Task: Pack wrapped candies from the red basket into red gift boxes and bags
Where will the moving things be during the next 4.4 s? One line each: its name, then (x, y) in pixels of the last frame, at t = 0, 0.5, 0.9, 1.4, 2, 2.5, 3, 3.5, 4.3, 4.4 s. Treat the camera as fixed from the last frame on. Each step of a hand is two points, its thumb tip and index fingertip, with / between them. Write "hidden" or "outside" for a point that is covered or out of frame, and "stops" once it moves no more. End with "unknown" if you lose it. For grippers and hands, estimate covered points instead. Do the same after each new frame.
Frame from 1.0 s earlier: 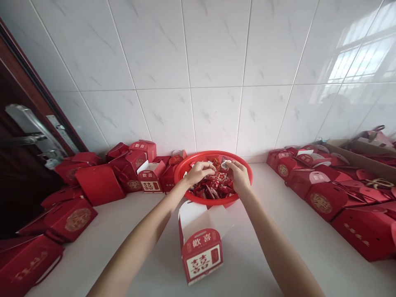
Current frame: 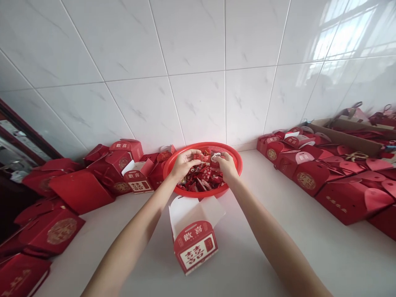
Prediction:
bunch of wrapped candies: (217, 157) (215, 156) (208, 159) (214, 163) (217, 161) (222, 159) (221, 159) (221, 159) stops
left hand: (202, 161)/(200, 154) (204, 159)/(203, 158) (204, 160)/(204, 158) (186, 164)/(187, 162) (198, 172)/(195, 172) (196, 175)/(197, 170) (196, 172)/(199, 166) (195, 160)/(195, 155) (200, 172)/(200, 170) (200, 172)/(199, 171)
right hand: (213, 157)/(216, 154) (212, 157)/(214, 157) (203, 165)/(205, 161) (213, 157)/(217, 157) (216, 155)/(220, 155) (220, 152)/(223, 153) (220, 153)/(222, 153) (219, 154)/(221, 153) (216, 154)/(218, 154) (215, 154)/(218, 154)

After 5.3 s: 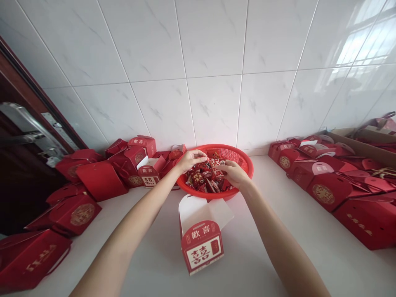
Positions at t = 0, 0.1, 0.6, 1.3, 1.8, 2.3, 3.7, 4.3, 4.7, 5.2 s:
bunch of wrapped candies: (219, 164) (219, 164) (220, 164) (228, 161) (228, 161) (228, 160) (224, 163) (223, 161) (227, 162) (227, 161)
left hand: (208, 159)/(206, 159) (209, 160)/(208, 160) (210, 160)/(207, 159) (201, 183)/(207, 178) (204, 178)/(199, 177) unknown
right hand: (212, 167)/(218, 166) (214, 165)/(217, 165) (216, 161)/(218, 161) (224, 157)/(228, 157) (226, 155)/(228, 156) (226, 156)/(229, 156) (219, 159)/(223, 158) (220, 158)/(224, 158) (224, 155)/(229, 157) (225, 155)/(230, 156)

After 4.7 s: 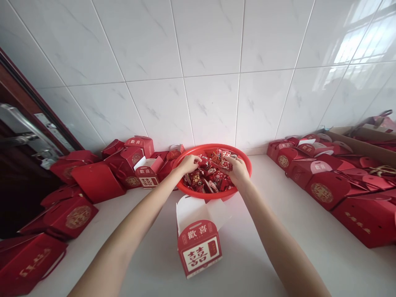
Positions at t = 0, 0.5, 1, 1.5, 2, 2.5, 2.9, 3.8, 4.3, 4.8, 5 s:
bunch of wrapped candies: (225, 162) (225, 161) (225, 161) (225, 160) (226, 160) (226, 160) (226, 161) (225, 161) (225, 160) (213, 161) (210, 166)
orange-red wrapped candy: hidden hidden hidden hidden hidden (204, 153) (206, 152) (206, 152) (206, 157) (199, 166) (194, 171)
left hand: (196, 166)/(202, 164) (197, 182)/(199, 175) (195, 182)/(199, 183) (198, 186)/(201, 186) (207, 170)/(208, 166) (206, 160)/(207, 152) (206, 158)/(206, 151) (206, 158)/(206, 150) (206, 154)/(205, 152) (199, 159)/(198, 159) (191, 164)/(194, 166)
right hand: (222, 155)/(227, 157) (223, 155)/(228, 156) (223, 155)/(229, 156) (224, 156)/(229, 157) (225, 155)/(229, 156) (225, 156)/(229, 156) (225, 156)/(228, 156) (223, 157)/(226, 157) (222, 156)/(225, 156) (208, 155)/(208, 156) (206, 160)/(202, 159)

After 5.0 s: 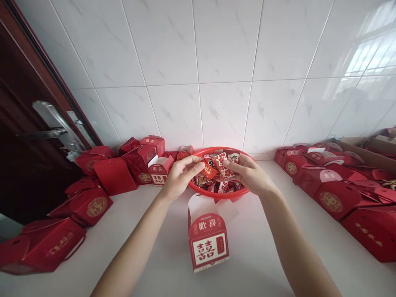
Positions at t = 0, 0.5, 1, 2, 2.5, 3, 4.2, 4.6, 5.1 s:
red double-happiness gift box: (207, 234) (207, 234) (207, 234) (205, 246) (204, 244) (213, 236) (216, 230) (215, 225) (215, 228)
bunch of wrapped candies: (224, 166) (219, 176) (218, 200) (213, 224) (209, 200) (214, 204) hidden (214, 224) (214, 224)
orange-red wrapped candy: (209, 170) (200, 182) (200, 199) (194, 251) (194, 251) hidden hidden hidden hidden
left hand: (207, 163)/(207, 166) (202, 178)/(199, 178) (205, 194)/(203, 195) (200, 271)/(212, 221) (197, 265)/(212, 218) (197, 242)/(209, 218) (198, 241)/(222, 200) (199, 236)/(214, 201) (212, 232)/(220, 198)
right hand: (221, 161)/(216, 159) (215, 173)/(215, 176) (215, 203)/(214, 207) (209, 230)/(197, 234) (205, 212)/(204, 209) (217, 211)/(211, 217) (224, 228)/(225, 236) (230, 206)/(220, 198) (228, 221)/(221, 220)

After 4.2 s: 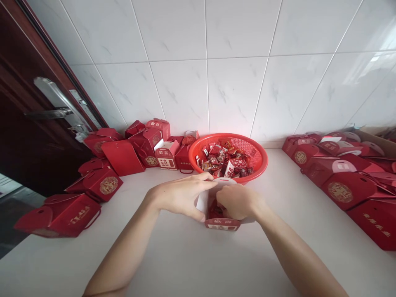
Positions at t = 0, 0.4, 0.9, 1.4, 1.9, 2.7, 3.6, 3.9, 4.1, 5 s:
red double-happiness gift box: (221, 212) (219, 207) (220, 211) (220, 212) (226, 218) (237, 218) (276, 201) outside outside hidden
left hand: (204, 220)/(228, 184) (205, 216)/(219, 185) (218, 213)/(225, 183) (217, 196)/(229, 186) (215, 203)/(231, 185) (235, 213)/(235, 203) (247, 210)/(252, 203) (236, 253)/(242, 257) (237, 256)/(242, 264) (240, 257)/(248, 257)
right hand: (229, 210)/(229, 217) (237, 190)/(226, 182) (233, 204)/(226, 203) (229, 224)/(225, 220) (241, 213)/(236, 208) (241, 204)/(238, 194) (278, 200)/(276, 179) outside outside (364, 131)/(367, 121)

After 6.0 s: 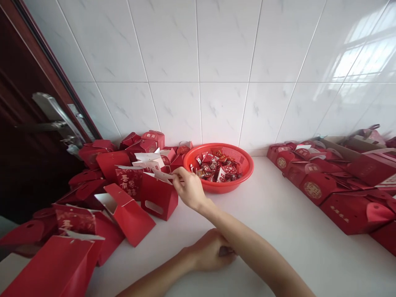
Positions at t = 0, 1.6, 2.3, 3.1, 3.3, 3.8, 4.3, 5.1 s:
red gift bag with oval window: (158, 196) (212, 203) (216, 208) stops
white and red candy packet: hidden hidden (219, 158) (218, 154) (226, 152) stops

